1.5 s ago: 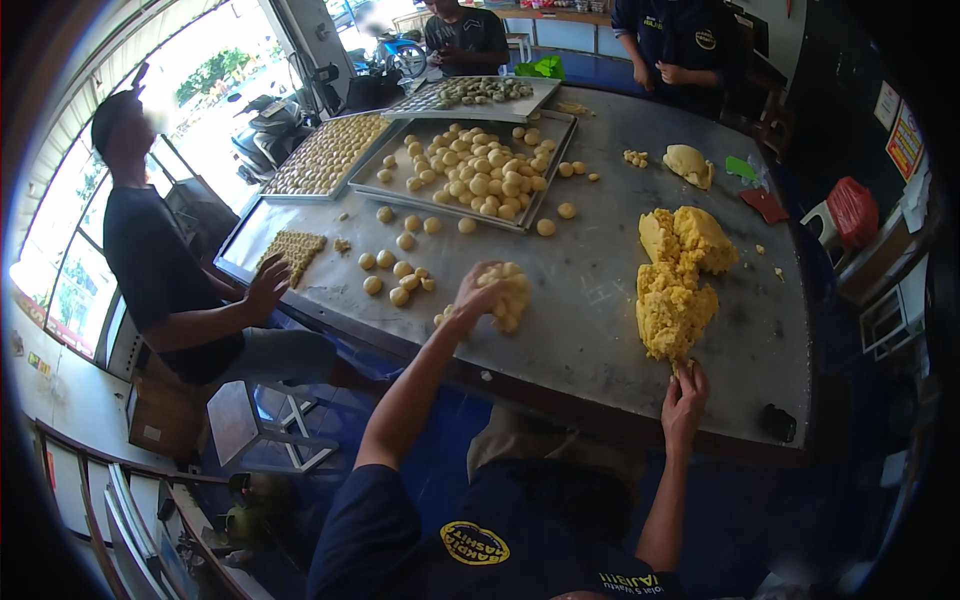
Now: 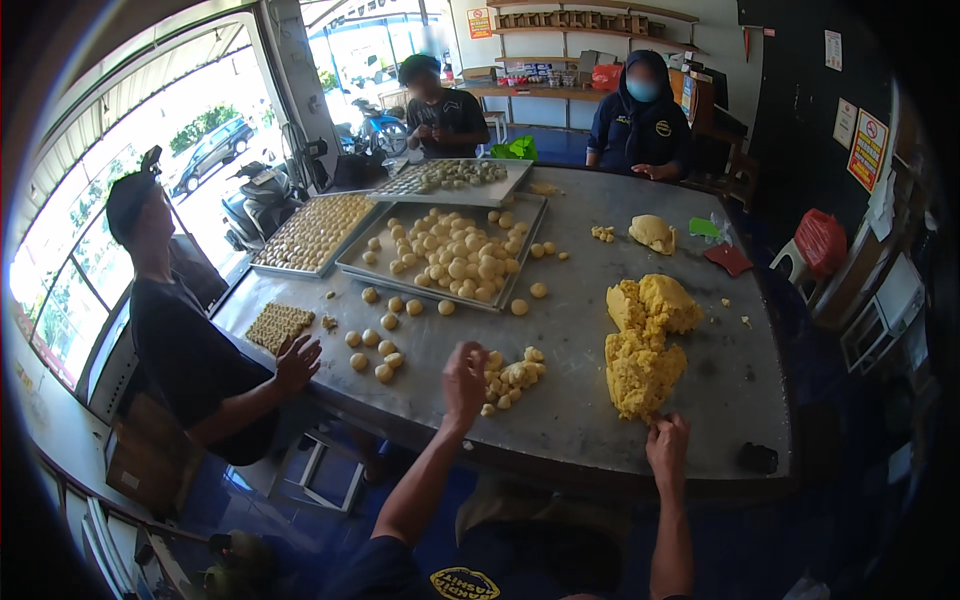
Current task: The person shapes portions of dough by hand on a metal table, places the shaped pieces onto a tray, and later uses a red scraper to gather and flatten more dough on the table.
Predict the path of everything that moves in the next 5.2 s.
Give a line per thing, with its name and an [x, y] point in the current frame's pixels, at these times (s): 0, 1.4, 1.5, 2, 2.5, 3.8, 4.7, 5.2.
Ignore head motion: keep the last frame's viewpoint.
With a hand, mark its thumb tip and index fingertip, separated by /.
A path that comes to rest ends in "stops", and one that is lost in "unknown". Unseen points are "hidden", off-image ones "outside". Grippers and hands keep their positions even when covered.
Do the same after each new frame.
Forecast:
small black device: [758, 457] [758, 457] [758, 457] [758, 457] [758, 457] [747, 447] [546, 408] [433, 408]
small dough portion: hidden hidden [559, 426] [612, 430] [585, 432] [579, 432] stops
left hand: [490, 357]/[486, 353] [554, 426]/[552, 415] [550, 425]/[549, 416] [601, 423]/[607, 422] [592, 443]/[590, 428] [585, 416]/[591, 416] [570, 430]/[572, 419] [571, 418]/[570, 420]
right hand: [655, 429]/[652, 413] [676, 458]/[676, 433] [670, 452]/[672, 426] [609, 451]/[614, 425] [585, 446]/[586, 430] [748, 469]/[764, 441] [559, 444]/[577, 403] [448, 432]/[472, 402]

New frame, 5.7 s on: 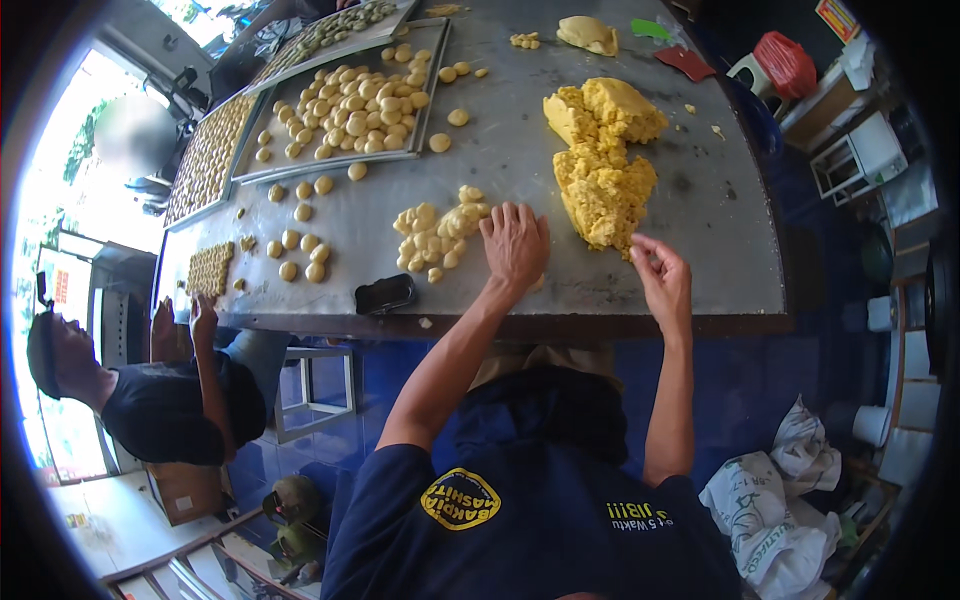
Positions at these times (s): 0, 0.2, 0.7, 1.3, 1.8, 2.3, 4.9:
small black device: [386, 294] [386, 294] [386, 294] [370, 300] [541, 325] outside hidden
left hand: [545, 218]/[531, 219] [535, 248]/[525, 241] [384, 219]/[350, 198] [405, 314]/[381, 284] [520, 313]/[526, 305] [619, 322]/[613, 329] [549, 303]/[535, 296]
right hand: [635, 249]/[635, 239] [640, 275]/[640, 265] [637, 282]/[634, 272] [624, 286]/[622, 276] [558, 344]/[559, 312] outside [793, 350]/[798, 343]

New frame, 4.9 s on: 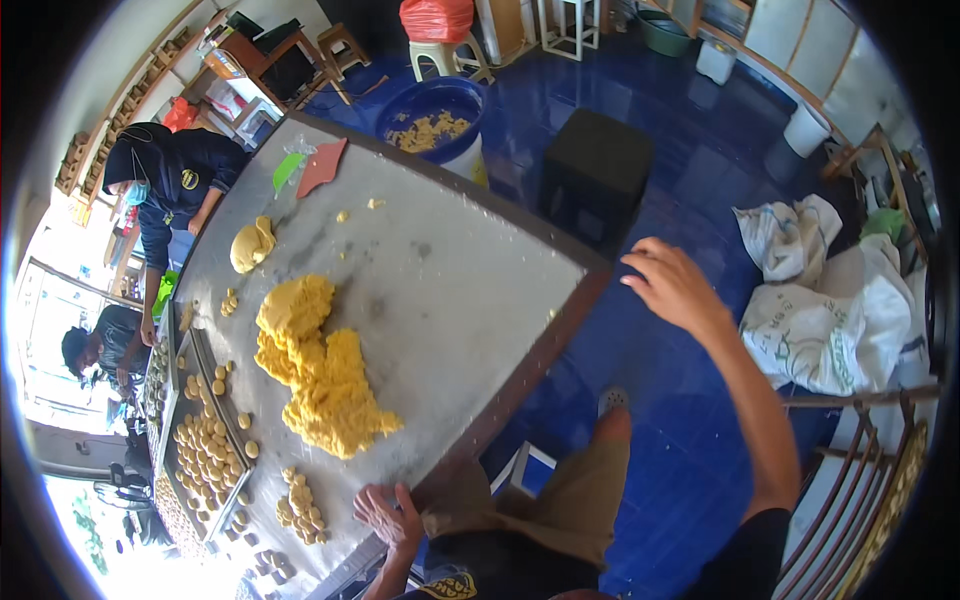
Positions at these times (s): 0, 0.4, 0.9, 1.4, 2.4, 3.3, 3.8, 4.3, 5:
small pale dough scrap: [374, 202] [374, 202] [374, 202] [374, 202] [374, 202] [374, 202] [345, 221] [353, 226] [355, 228]
left hand: [400, 488]/[386, 493] [400, 494]/[386, 496] [498, 391]/[468, 416] [520, 402]/[477, 430] [541, 384]/[481, 421] [584, 421]/[591, 388] [585, 407]/[589, 376] [596, 397]/[598, 372] [610, 398]/[611, 376]
right hand: [631, 285]/[632, 268] [653, 341]/[653, 347] [860, 329]/[860, 318] unknown

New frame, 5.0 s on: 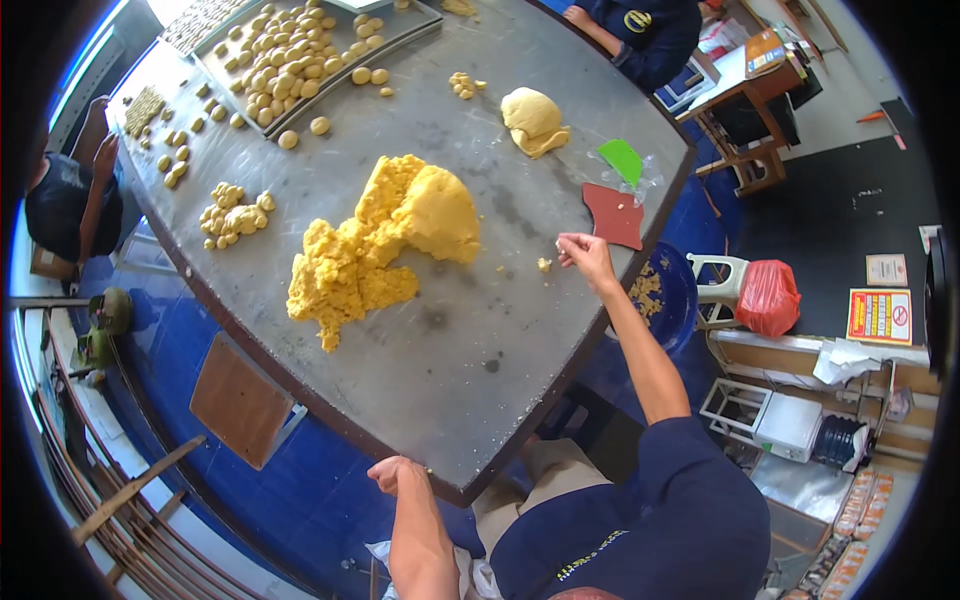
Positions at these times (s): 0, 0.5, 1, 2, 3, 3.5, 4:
red dough scraper: [614, 214] [614, 214] [614, 214] [614, 214] [614, 214] [618, 215] [594, 205]
right hand: [566, 242]/[562, 237] [570, 248]/[566, 235] [553, 277]/[550, 264] [526, 252]/[518, 249] [580, 193]/[601, 183] [599, 225]/[641, 219] [597, 213]/[608, 212]

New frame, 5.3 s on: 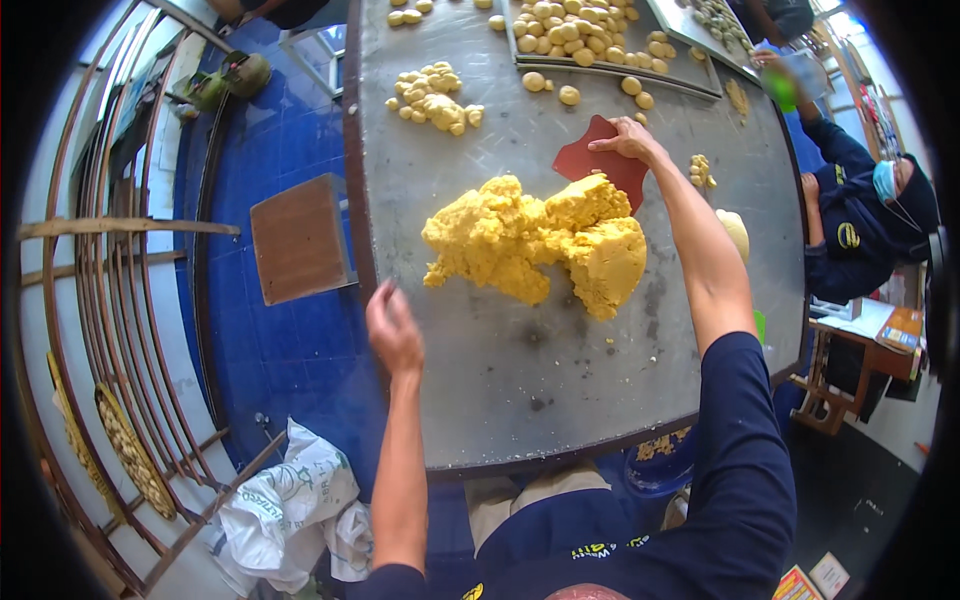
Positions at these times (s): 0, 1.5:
red dough scraper: [600, 162] [548, 267]
large yellow dough mound: [537, 240] [575, 298]
left hand: [391, 299]/[384, 288] [597, 362]/[545, 328]
right hand: [583, 148]/[604, 123] [553, 264]/[563, 252]

